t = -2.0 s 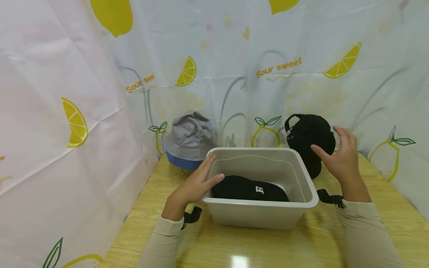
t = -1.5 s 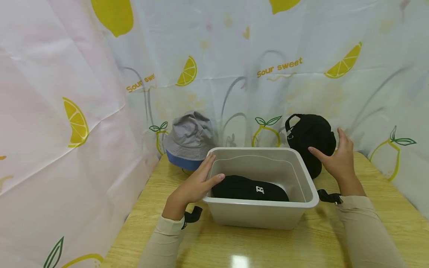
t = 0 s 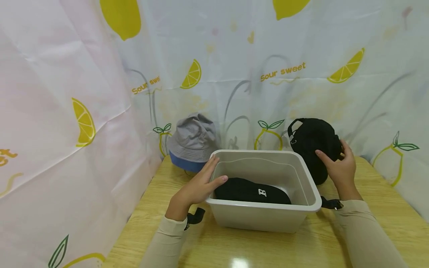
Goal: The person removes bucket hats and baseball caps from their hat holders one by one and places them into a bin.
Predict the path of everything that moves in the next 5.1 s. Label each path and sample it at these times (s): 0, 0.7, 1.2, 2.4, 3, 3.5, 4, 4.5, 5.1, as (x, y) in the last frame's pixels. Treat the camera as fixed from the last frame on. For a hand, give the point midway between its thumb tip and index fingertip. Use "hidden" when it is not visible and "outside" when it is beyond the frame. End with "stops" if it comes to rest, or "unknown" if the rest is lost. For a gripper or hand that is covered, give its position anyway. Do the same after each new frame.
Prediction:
black baseball cap: (315, 144) (319, 146) (324, 142) (338, 137) (347, 135) (357, 127) (363, 118) (363, 112) (361, 104)
right hand: (328, 145) (331, 145) (338, 142) (354, 138) (363, 136) (376, 128) (386, 118) (386, 110) (382, 102)

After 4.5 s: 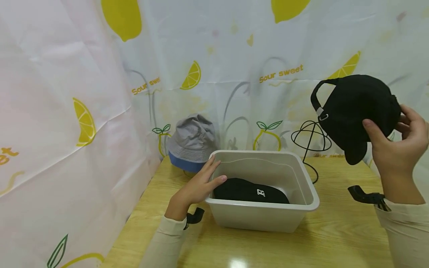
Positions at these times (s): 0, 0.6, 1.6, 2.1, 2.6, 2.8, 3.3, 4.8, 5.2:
black baseball cap: (359, 112) (356, 105) (342, 102) (326, 106) (308, 113) (300, 117) (282, 127) (261, 153) (257, 159)
right hand: (381, 111) (377, 103) (364, 99) (350, 102) (330, 108) (321, 111) (300, 118) (269, 139) (263, 145)

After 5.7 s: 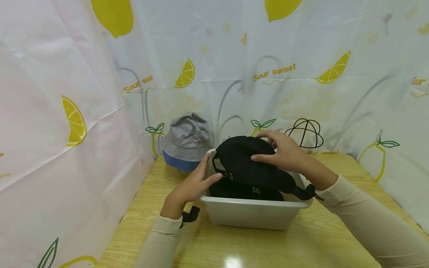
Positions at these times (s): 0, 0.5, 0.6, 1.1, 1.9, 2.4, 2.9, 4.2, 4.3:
black baseball cap: (250, 164) (245, 173) (244, 174) (242, 178) (240, 182) (238, 185) (237, 186) stops
right hand: (249, 148) (242, 157) (240, 158) (237, 166) (233, 172) (231, 181) (228, 188) (224, 195) (224, 195)

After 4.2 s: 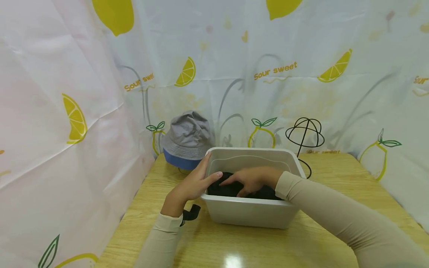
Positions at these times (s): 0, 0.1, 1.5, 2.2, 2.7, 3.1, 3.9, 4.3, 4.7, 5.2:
right hand: (225, 193) (224, 194) (224, 192) (228, 181) (233, 173) (239, 171) (263, 166) (277, 168) (284, 169) (283, 172)

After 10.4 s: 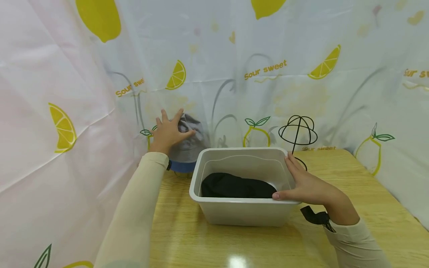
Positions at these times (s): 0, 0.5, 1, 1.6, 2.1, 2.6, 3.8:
gray bucket hat: (184, 138) (184, 139) (184, 139) (184, 140) (185, 138) (187, 130) (198, 119)
left hand: (184, 119) (185, 123) (184, 126) (182, 127) (181, 123) (184, 115) (198, 104)

